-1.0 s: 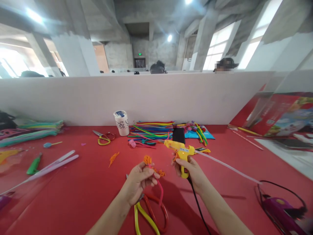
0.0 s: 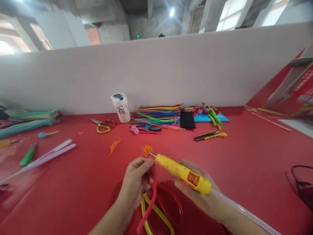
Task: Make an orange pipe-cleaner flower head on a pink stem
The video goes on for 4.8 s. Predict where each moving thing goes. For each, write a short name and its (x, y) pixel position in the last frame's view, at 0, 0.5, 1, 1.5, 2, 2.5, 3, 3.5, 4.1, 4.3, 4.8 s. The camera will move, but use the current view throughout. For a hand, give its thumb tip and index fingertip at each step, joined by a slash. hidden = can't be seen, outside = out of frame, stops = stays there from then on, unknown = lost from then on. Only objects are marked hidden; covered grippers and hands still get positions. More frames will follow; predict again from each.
yellow hot glue gun: (185, 174) (188, 174) (188, 173) (188, 173) (187, 173) (189, 153) (183, 147) stops
orange pipe-cleaner flower on pink stem: (150, 157) (151, 157) (151, 157) (151, 157) (151, 157) (148, 156) (153, 158) (155, 159) (164, 168) (165, 169) (168, 171)
left hand: (153, 159)/(151, 167) (155, 160)/(152, 168) (155, 161)/(152, 168) (155, 161)/(152, 168) (155, 161)/(152, 168) (152, 158)/(152, 164) (156, 161)/(157, 167) (157, 162)/(159, 168) (168, 173)/(168, 181) (170, 174)/(168, 183) (172, 177)/(170, 186)
right hand: (176, 178)/(174, 175) (177, 178)/(182, 186) (176, 178)/(182, 185) (176, 178)/(182, 188) (176, 177)/(182, 188) (182, 158)/(182, 171) (184, 152)/(190, 159) (168, 162)/(169, 168) (177, 165)/(177, 169) (175, 166)/(175, 170) (176, 168)/(174, 172)

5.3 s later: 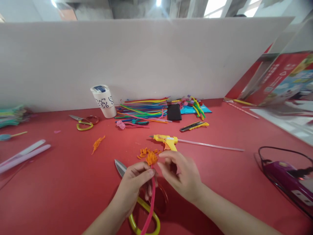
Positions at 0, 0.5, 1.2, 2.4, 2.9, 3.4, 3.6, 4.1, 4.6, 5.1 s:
yellow hot glue gun: (168, 140) (168, 140) (168, 140) (168, 140) (168, 141) (167, 134) (172, 137) (162, 155) stops
orange pipe-cleaner flower on pink stem: (152, 164) (153, 168) (153, 168) (151, 174) (148, 181) (141, 154) (138, 153) (133, 150) stops
left hand: (155, 170)/(153, 179) (157, 174)/(155, 182) (156, 175)/(156, 182) (149, 175)/(155, 180) (140, 179)/(151, 170) (143, 159)/(144, 166) (141, 156)/(140, 162) (136, 153)/(135, 159) stops
right hand: (161, 164)/(159, 161) (161, 171)/(156, 166) (160, 169)/(158, 166) (165, 178)/(164, 183) (170, 146)/(175, 151) (169, 141)/(169, 143) (169, 144)/(164, 147) (156, 163)/(152, 162) (156, 163)/(153, 166) (157, 162)/(156, 168)

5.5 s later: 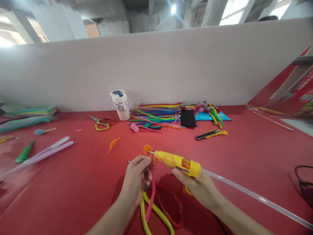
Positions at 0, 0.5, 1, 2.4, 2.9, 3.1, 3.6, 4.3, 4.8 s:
yellow hot glue gun: (179, 163) (187, 150) (185, 147) (190, 148) stops
orange pipe-cleaner flower on pink stem: (149, 154) (145, 154) (151, 157) (166, 170) (167, 170) (167, 171) (168, 170) (168, 174) (163, 175)
short orange pipe-cleaner snippet: (184, 190) (184, 190) (184, 190) (172, 167) (171, 167) (171, 167) hidden hidden hidden
left hand: (152, 158)/(150, 163) (150, 155)/(150, 161) (154, 159)/(153, 166) (171, 174)/(167, 183) (170, 175)/(170, 182) (170, 176)/(170, 183) (171, 176)/(168, 184) (174, 180)/(171, 187) (161, 179)/(167, 188)
right hand: (173, 169)/(171, 174) (179, 158)/(181, 166) (187, 152)/(192, 157) (176, 164)/(175, 168) (175, 164)/(174, 169) (176, 164)/(174, 168) (176, 172)/(172, 168) (177, 176)/(174, 171) (195, 180)/(186, 179)

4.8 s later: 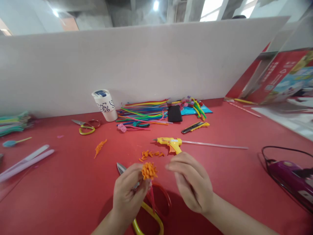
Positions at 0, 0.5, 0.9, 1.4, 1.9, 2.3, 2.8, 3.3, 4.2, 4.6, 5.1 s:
yellow hot glue gun: (172, 143) (172, 143) (170, 143) (171, 141) (176, 142) (170, 158) (168, 160) (168, 160) (168, 152) (171, 141) (170, 142)
orange pipe-cleaner flower on pink stem: (149, 173) (151, 182) (144, 160) (141, 157) (137, 155) (134, 153) (136, 153) (136, 153) (131, 152) (135, 154) (139, 155)
left hand: (147, 177)/(152, 185) (144, 180)/(155, 176) (147, 165)/(149, 169) (143, 161)/(147, 164) (141, 160)/(137, 164) (138, 157)/(134, 161) (139, 158)/(136, 161) (139, 158)/(136, 162) (136, 156)/(133, 159) (139, 158)/(136, 161) (141, 159)/(137, 163)
right hand: (177, 173)/(168, 174) (174, 173)/(176, 187) (172, 147)/(176, 150) (172, 143)/(177, 148) (171, 155)/(168, 158) (163, 167)/(160, 166) (161, 165)/(162, 170) (162, 166)/(164, 173) (163, 158)/(166, 166) (170, 147)/(177, 153) (157, 154)/(157, 156)

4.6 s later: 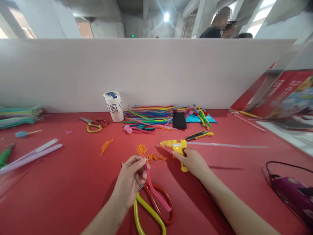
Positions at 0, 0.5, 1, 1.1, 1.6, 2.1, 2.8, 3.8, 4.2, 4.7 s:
orange pipe-cleaner flower on pink stem: (143, 155) (146, 156) (146, 157) (147, 157) (155, 164) (156, 165) (157, 167) (152, 176) stops
short orange pipe-cleaner snippet: hidden hidden hidden (155, 156) (160, 160) (159, 162) hidden hidden hidden hidden
left hand: (147, 160)/(143, 162) (148, 160)/(144, 164) (149, 161)/(146, 164) (150, 161)/(146, 165) (158, 170)/(153, 172) (159, 171)/(155, 172) (160, 172)/(158, 177) (149, 175)/(155, 174) (150, 175)/(157, 175) (149, 175)/(157, 176)
right hand: (175, 152)/(182, 159) (162, 158)/(161, 160) (157, 156)/(155, 162) (159, 156)/(157, 160) (164, 159)/(163, 163) (164, 161)/(162, 164) (163, 170)/(162, 169) (164, 181)/(165, 185) (164, 178)/(166, 187) (165, 177)/(164, 187)

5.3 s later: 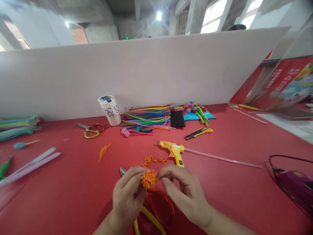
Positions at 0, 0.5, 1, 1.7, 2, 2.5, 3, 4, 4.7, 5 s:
orange pipe-cleaner flower on pink stem: (149, 180) (150, 180) (150, 179) (150, 178) (150, 178) (149, 176) (151, 176) (140, 158) (141, 160) (146, 163)
left hand: (146, 179)/(152, 180) (146, 178)/(153, 181) (144, 177)/(152, 181) (145, 178)/(151, 181) (144, 177)/(151, 181) (144, 177)/(151, 180) (144, 177)/(152, 181) (142, 163)/(137, 168) (143, 162)/(144, 166) (147, 165)/(149, 170)
right hand: (165, 179)/(160, 186) (162, 181)/(162, 192) (161, 180)/(162, 190) (161, 179)/(162, 190) (160, 180)/(161, 191) (161, 180)/(161, 188) (161, 179)/(161, 189) (174, 154)/(181, 161) (171, 154)/(171, 155) (166, 158)/(165, 159)

